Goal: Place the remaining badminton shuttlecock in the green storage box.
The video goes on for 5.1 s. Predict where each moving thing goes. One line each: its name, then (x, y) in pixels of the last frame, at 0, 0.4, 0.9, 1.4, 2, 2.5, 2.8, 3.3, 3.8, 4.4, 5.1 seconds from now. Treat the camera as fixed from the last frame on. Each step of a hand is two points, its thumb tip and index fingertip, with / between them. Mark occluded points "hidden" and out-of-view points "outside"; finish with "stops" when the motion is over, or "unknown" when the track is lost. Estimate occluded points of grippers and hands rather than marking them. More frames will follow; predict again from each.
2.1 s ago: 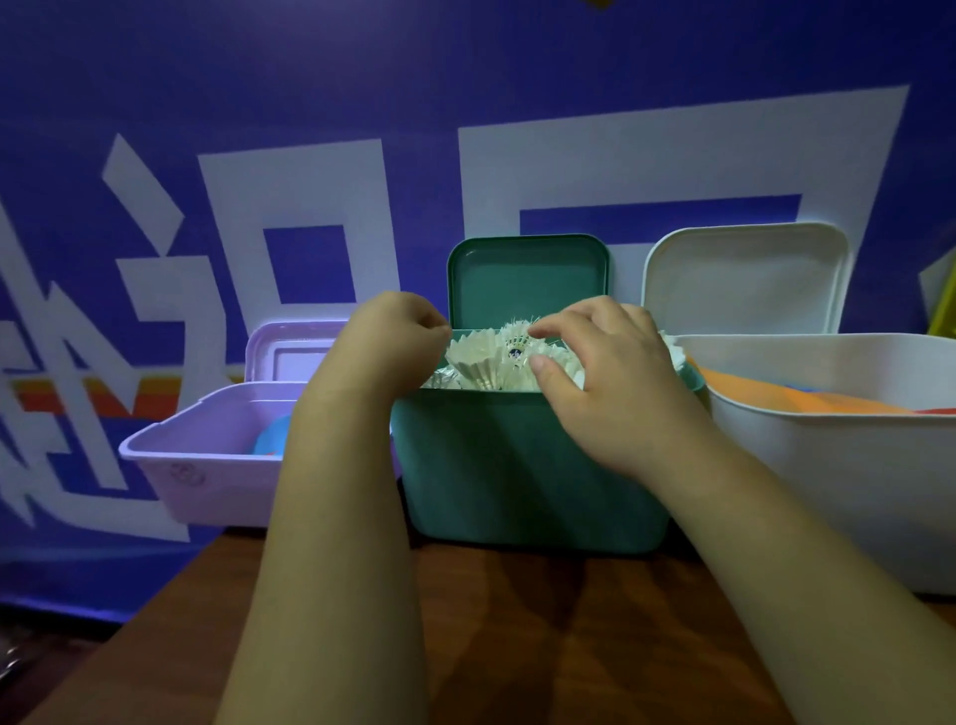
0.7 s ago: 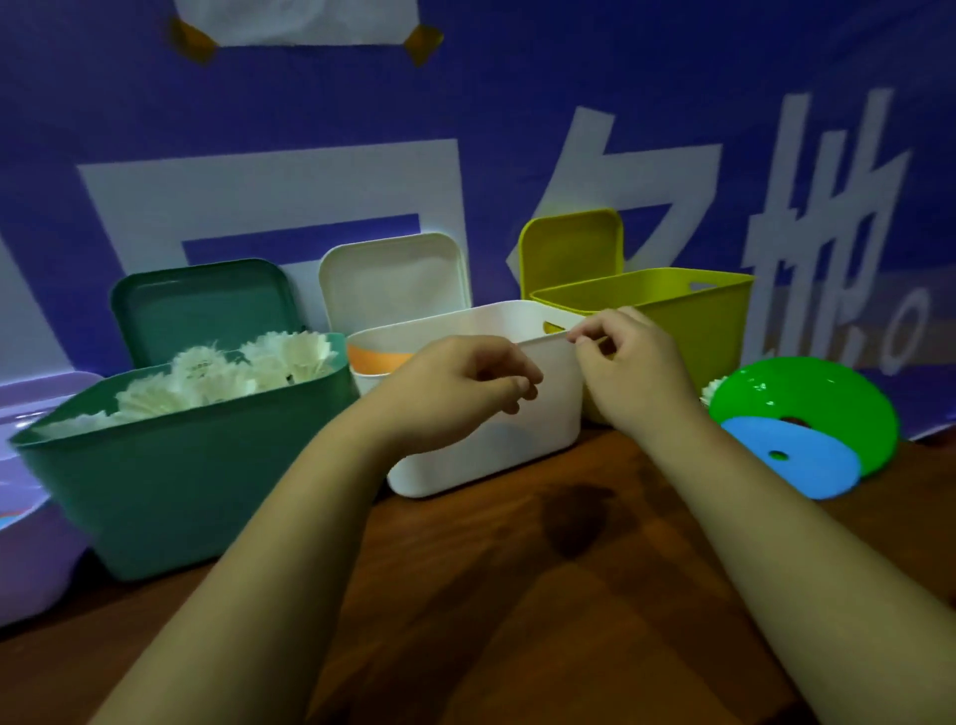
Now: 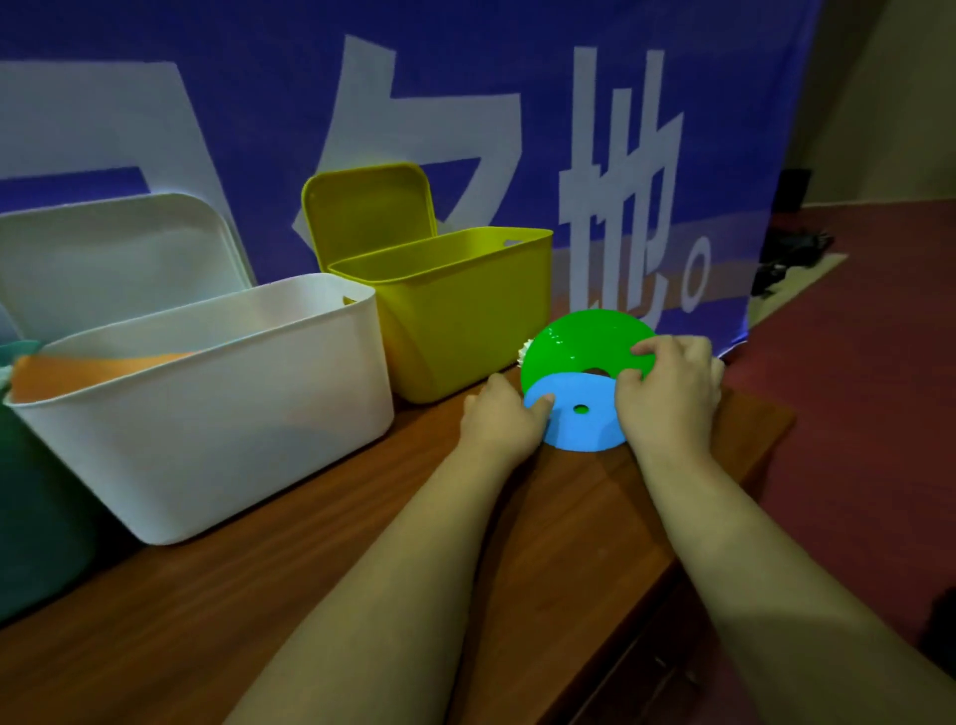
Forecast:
flat blue marker disc: (581, 411) (573, 409) (444, 348) (4, 317) outside outside outside stops
green saucer cone: (592, 350) (595, 349) (561, 316) (283, 226) (220, 352) stops
left hand: (551, 400)/(507, 398) (534, 411)/(510, 390) (379, 343)/(385, 332) outside outside unknown
right hand: (636, 380)/(637, 356) (652, 387)/(658, 367) (624, 326)/(617, 307) (308, 277)/(303, 255) outside outside outside outside outside (421, 346)/(403, 343) (523, 390)/(553, 359)

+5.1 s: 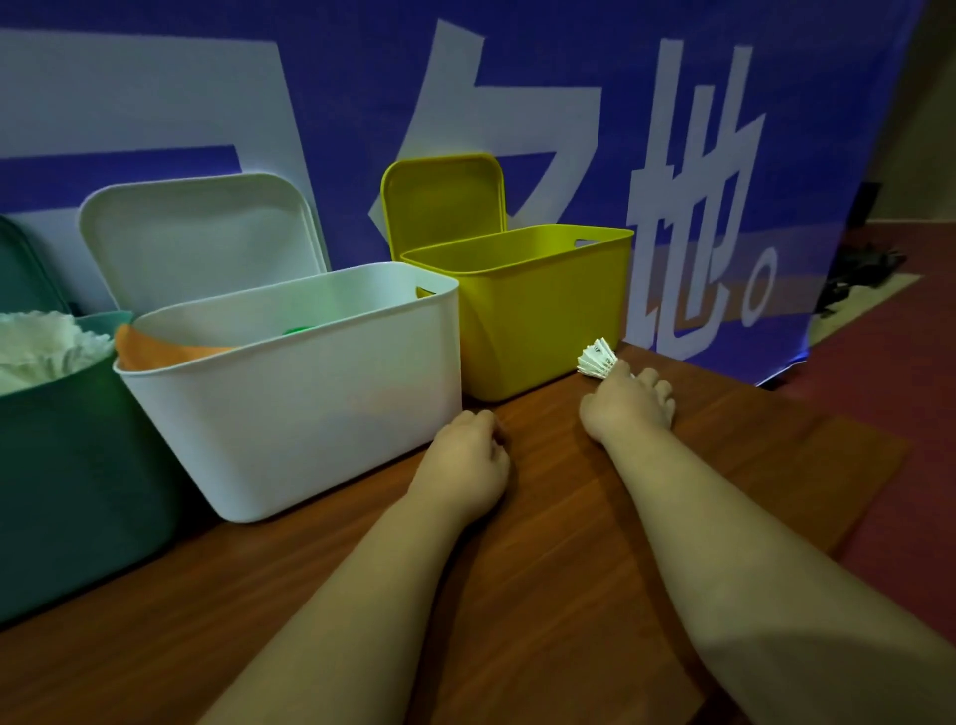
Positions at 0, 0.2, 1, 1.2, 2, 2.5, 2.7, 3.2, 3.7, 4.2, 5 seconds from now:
white feather shuttlecock: (600, 360) (589, 368) (437, 271) (205, 227) outside outside outside outside outside outside outside
left hand: (499, 439)/(503, 436) (499, 440)/(503, 435) (405, 296)/(394, 284) (250, 244)/(219, 204) outside outside outside outside outside outside outside
right hand: (594, 394)/(626, 364) (600, 393)/(624, 367) (431, 313)/(448, 285) (248, 300)/(261, 250) outside outside outside outside outside outside outside

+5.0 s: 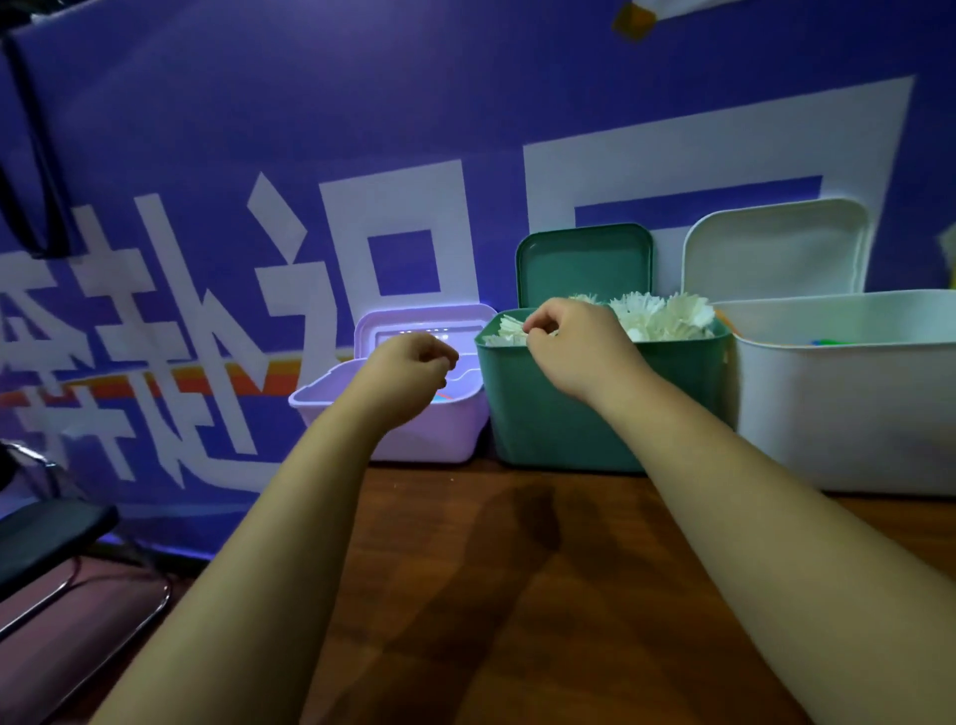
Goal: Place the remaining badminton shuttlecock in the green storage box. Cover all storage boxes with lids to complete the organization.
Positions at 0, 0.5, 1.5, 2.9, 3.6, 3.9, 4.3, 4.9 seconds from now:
purple lid with handle: (426, 326) (426, 326) (428, 298) (397, 378) (395, 385) (383, 388) stops
green box lid: (584, 265) (584, 265) (584, 265) (584, 265) (584, 265) (584, 265) (576, 266) (569, 278)
left hand: (437, 358)/(457, 361) (432, 321)/(446, 321) (400, 308)/(413, 303) (302, 382)/(296, 391) (358, 337)/(346, 339) (486, 248)/(490, 270) (534, 259)/(537, 271) (539, 249)/(544, 261)
right hand: (543, 330)/(525, 334) (515, 304)/(506, 306) (481, 301)/(475, 304) (395, 383)/(406, 378) (435, 312)/(433, 317) (558, 222)/(550, 220) (595, 227)/(581, 214) (599, 230)/(596, 233)

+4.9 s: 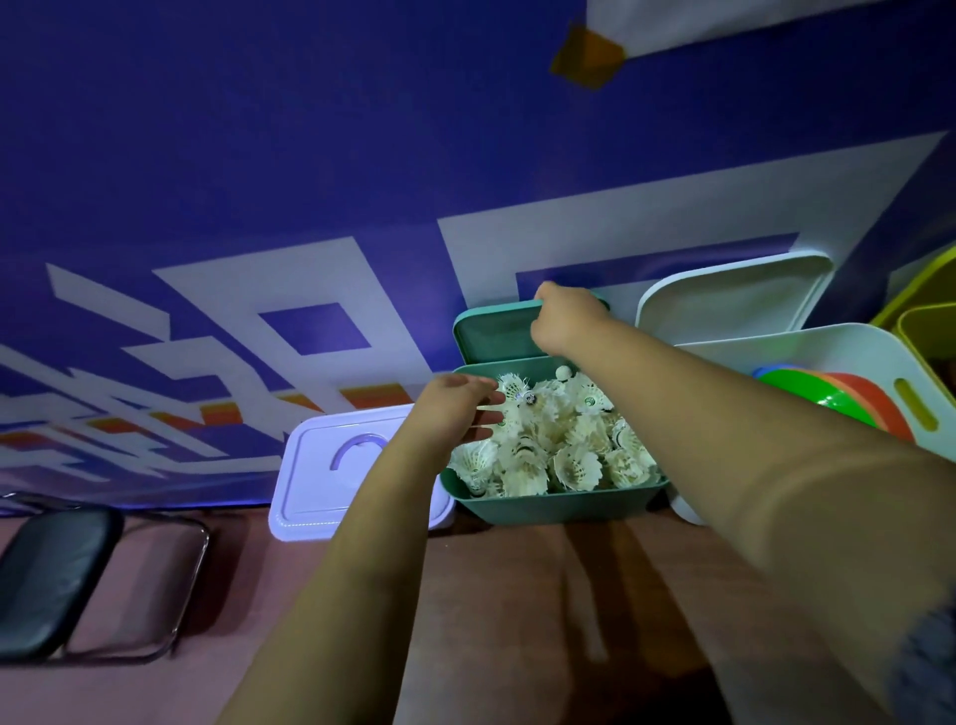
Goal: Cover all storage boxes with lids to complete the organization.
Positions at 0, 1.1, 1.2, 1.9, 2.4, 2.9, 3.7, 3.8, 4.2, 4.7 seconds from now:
green box lid: (515, 330) (551, 414) (556, 416) (553, 421) (542, 427) (548, 424) (542, 432) stops
left hand: (488, 382)/(495, 387) (455, 470)/(439, 469) (454, 480)/(433, 471) (453, 472)/(438, 465) (447, 476)/(435, 480) (446, 466)/(437, 485) (450, 467)/(423, 441) (452, 472)/(421, 438) (499, 466)/(430, 434) (541, 478)/(463, 439)
right hand: (548, 321)/(543, 304) (648, 387)/(656, 343) (639, 396)/(652, 354) (635, 407)/(647, 368) (626, 412)/(636, 373) (630, 405)/(645, 367) (603, 408)/(630, 369) (600, 408)/(628, 367) (599, 433)/(624, 383) (618, 453)/(625, 403)

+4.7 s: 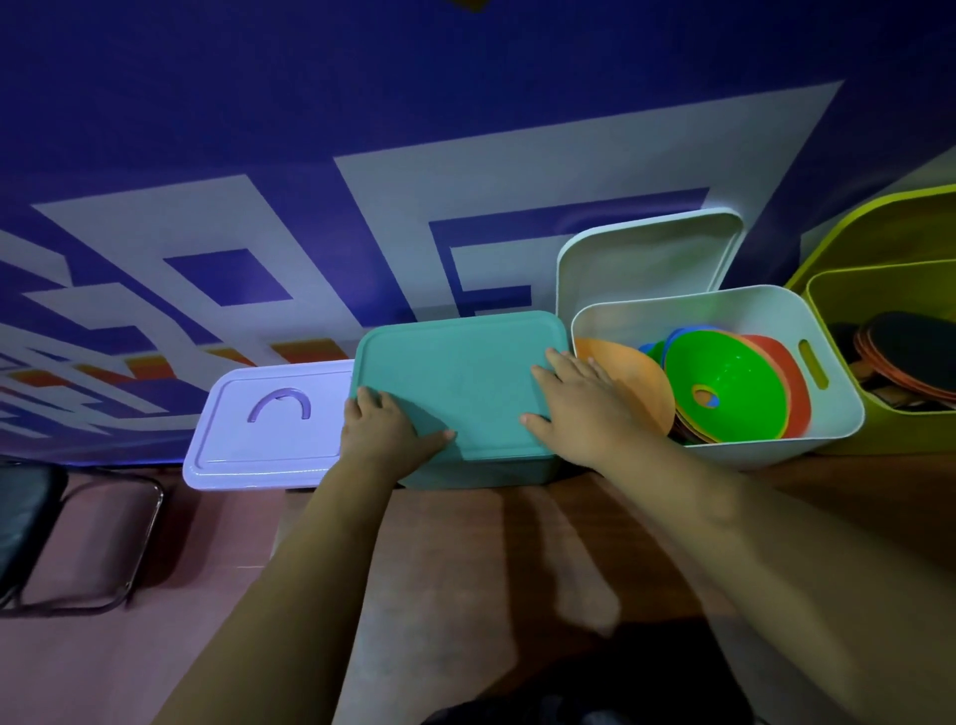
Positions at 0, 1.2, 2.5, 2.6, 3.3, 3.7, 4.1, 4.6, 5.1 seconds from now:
white box lid: (648, 259) (660, 224) (707, 360) (707, 358) (708, 358) (725, 369) (730, 372) (729, 378) (730, 380)
left hand: (451, 431)/(380, 393) (557, 293)/(561, 309) (643, 429)/(609, 451) (646, 431)/(606, 446) (754, 398)/(695, 357) (810, 328)/(760, 272) (812, 330)/(796, 288) (805, 331)/(801, 289) (809, 311)/(774, 286)
right hand: (523, 407)/(538, 359) (804, 72)/(795, 125) (836, 374)/(846, 355) (840, 385)/(848, 366) (830, 404)/(855, 385) (838, 414)/(879, 405) (848, 416)/(875, 393) (852, 418)/(864, 410) (852, 425)/(859, 413)

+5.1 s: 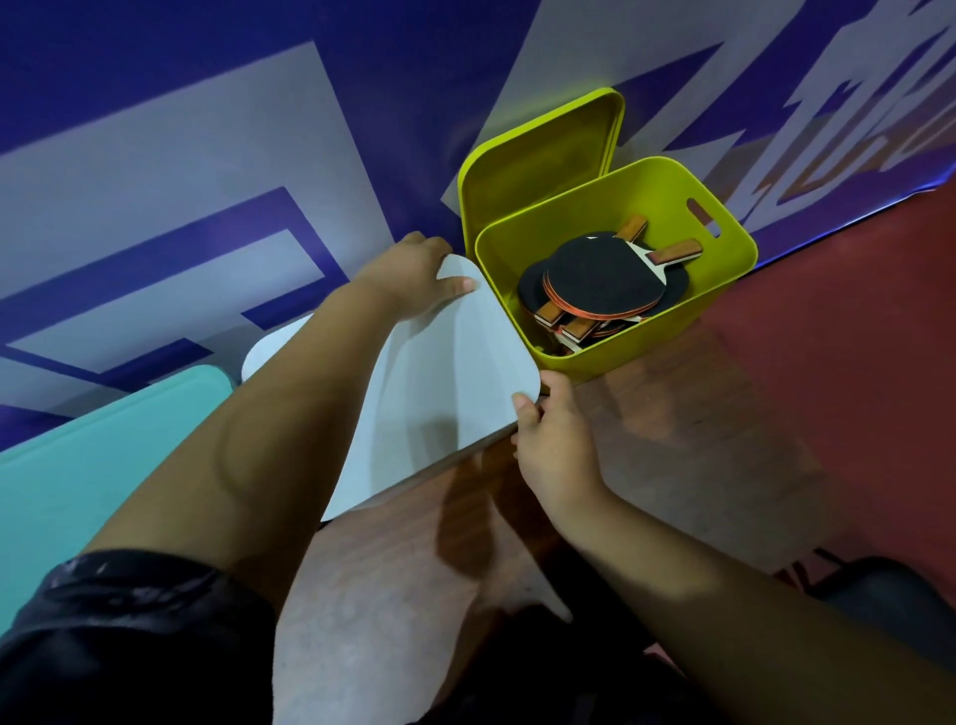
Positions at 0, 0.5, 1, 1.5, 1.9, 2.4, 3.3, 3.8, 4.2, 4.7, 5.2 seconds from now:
white box lid: (415, 381) (418, 380) (404, 377) (395, 381) stops
yellow box lid: (539, 158) (539, 158) (539, 158) (569, 144) (531, 157) (609, 149) (633, 237) (630, 243) (632, 246) (629, 246) (617, 252)
left hand: (473, 279)/(447, 256) (458, 283)/(445, 259) (467, 323)/(431, 302) (507, 290)/(470, 276) (452, 213)/(452, 247) (456, 193)/(464, 206) (552, 330)/(527, 323) (545, 337)/(535, 352) (551, 338)/(539, 356) (561, 345)/(554, 355) (599, 296)/(529, 231)
right hand: (522, 392)/(531, 373) (517, 384)/(530, 373) (529, 302)/(530, 317) (494, 182)/(477, 141) (574, 5)/(609, 16) (757, 71)/(745, 75) (737, 232)/(727, 200) (736, 236)/(724, 210) (746, 230)/(730, 206) (740, 240)/(737, 219) (672, 231)/(668, 186)

